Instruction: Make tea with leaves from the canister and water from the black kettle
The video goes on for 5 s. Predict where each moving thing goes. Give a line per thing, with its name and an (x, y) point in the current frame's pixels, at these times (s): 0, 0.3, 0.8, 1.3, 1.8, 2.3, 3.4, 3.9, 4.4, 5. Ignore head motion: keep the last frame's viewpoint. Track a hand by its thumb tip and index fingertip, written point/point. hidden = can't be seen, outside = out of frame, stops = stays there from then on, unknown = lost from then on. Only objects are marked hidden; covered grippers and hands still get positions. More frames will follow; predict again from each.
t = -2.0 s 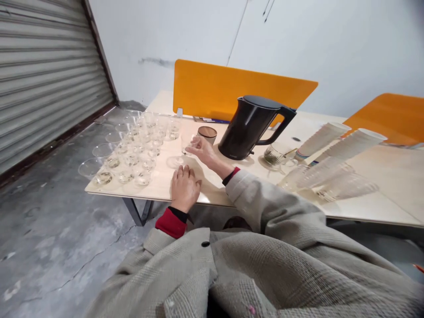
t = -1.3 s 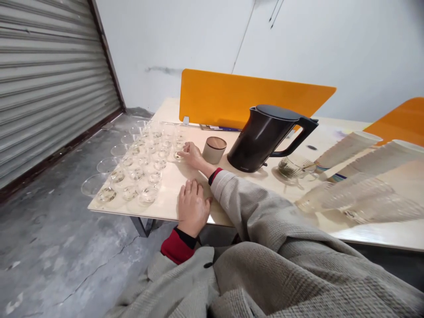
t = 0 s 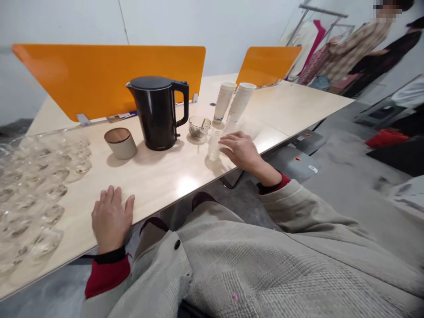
clear plastic cup: hidden (227, 134) (221, 132) (138, 169) (125, 176) (121, 177) stops
beige ceramic tea canister: (122, 147) (122, 147) (122, 147) (122, 147) (122, 147) (122, 147) (121, 130) (164, 176) (149, 194) (151, 192)
round wooden lid: (117, 135) (117, 135) (117, 135) (117, 135) (117, 135) (117, 135) (119, 116) (166, 164) (147, 185) (149, 182)
left hand: (129, 196)/(120, 189) (129, 196)/(120, 189) (130, 196)/(121, 189) (127, 199)/(122, 190) (129, 200)/(123, 190) (129, 200)/(123, 191) (131, 199)/(123, 191) (136, 195)/(118, 182) (151, 211)/(131, 184) (156, 204)/(135, 180)
right hand: (221, 146)/(217, 144) (221, 144)/(217, 147) (227, 132)/(223, 137) (145, 166)/(144, 173) (134, 177)/(133, 180) (125, 145)/(124, 131) (113, 131)/(112, 101) (159, 181)/(157, 150) (141, 201)/(138, 170) (141, 153)/(136, 155)

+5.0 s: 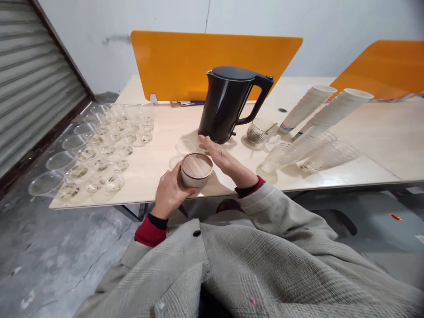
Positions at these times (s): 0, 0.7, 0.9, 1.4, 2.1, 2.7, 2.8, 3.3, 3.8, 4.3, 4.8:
beige ceramic tea canister: (194, 176) (193, 176) (189, 177) (183, 180) (187, 176) (184, 174) (185, 173) (186, 174) stops
round wooden lid: (197, 166) (196, 166) (192, 168) (185, 169) (221, 151) (227, 161) stops
long gold spoon: (268, 130) (268, 130) (268, 130) (268, 130) (268, 130) (268, 130) (268, 130) (275, 124) (236, 142) (198, 171) (202, 161)
left hand: (196, 188)/(185, 160) (195, 188)/(183, 160) (195, 188)/(183, 161) (193, 188)/(180, 161) (193, 190)/(179, 166) stops
right hand: (206, 136)/(193, 138) (207, 144)/(196, 141) (185, 177)/(189, 150) (172, 180)/(183, 155) (210, 154)/(221, 141) (266, 125)/(279, 113) (272, 122)/(282, 112) (286, 117)/(286, 120) (268, 132)/(263, 137) (206, 163)/(205, 171) (217, 145)/(220, 157)

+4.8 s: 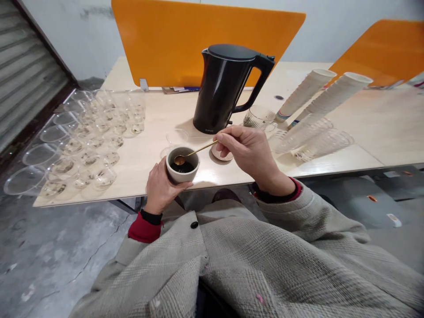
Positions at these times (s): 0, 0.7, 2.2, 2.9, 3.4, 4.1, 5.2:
beige ceramic tea canister: (183, 166) (183, 166) (180, 165) (182, 165) (185, 169) (186, 173) (206, 112)
round wooden lid: (221, 154) (221, 154) (221, 154) (221, 154) (221, 153) (187, 163) (214, 96)
long gold spoon: (197, 151) (201, 133) hidden (263, 120) stops
left hand: (190, 181)/(171, 157) (191, 181)/(172, 156) (188, 179)/(169, 157) (189, 180)/(171, 157) (193, 184)/(175, 159) (198, 183)/(180, 156) (194, 188)/(188, 172)
right hand: (213, 134)/(216, 147) (224, 113)/(222, 127) unknown

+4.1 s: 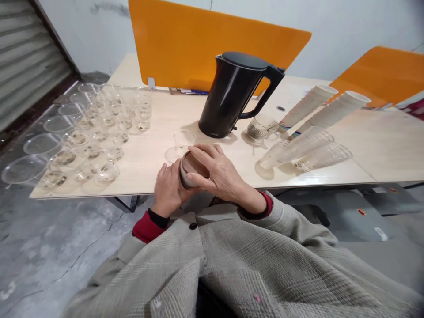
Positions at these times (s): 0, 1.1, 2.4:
beige ceramic tea canister: (189, 174) (216, 116) (179, 122)
round wooden lid: (195, 164) (227, 100) (182, 111)
left hand: (201, 185)/(185, 157) (197, 190)/(192, 174) (197, 191)/(192, 175)
right hand: (186, 176)/(183, 150) (211, 116)/(216, 82) (175, 124)/(172, 105)

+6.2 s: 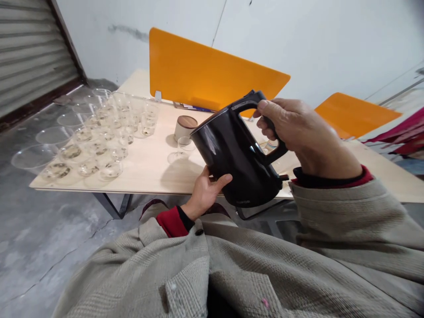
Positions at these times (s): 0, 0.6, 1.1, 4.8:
black electric kettle: (237, 157) (237, 157) (235, 155) (230, 112)
left hand: (234, 173)/(223, 165) (232, 173)/(224, 166) (231, 173)/(224, 167) (171, 160)/(169, 146)
right hand: (257, 108)/(257, 121) (248, 110)/(253, 122) (243, 109)/(246, 120) (195, 149)/(193, 140)

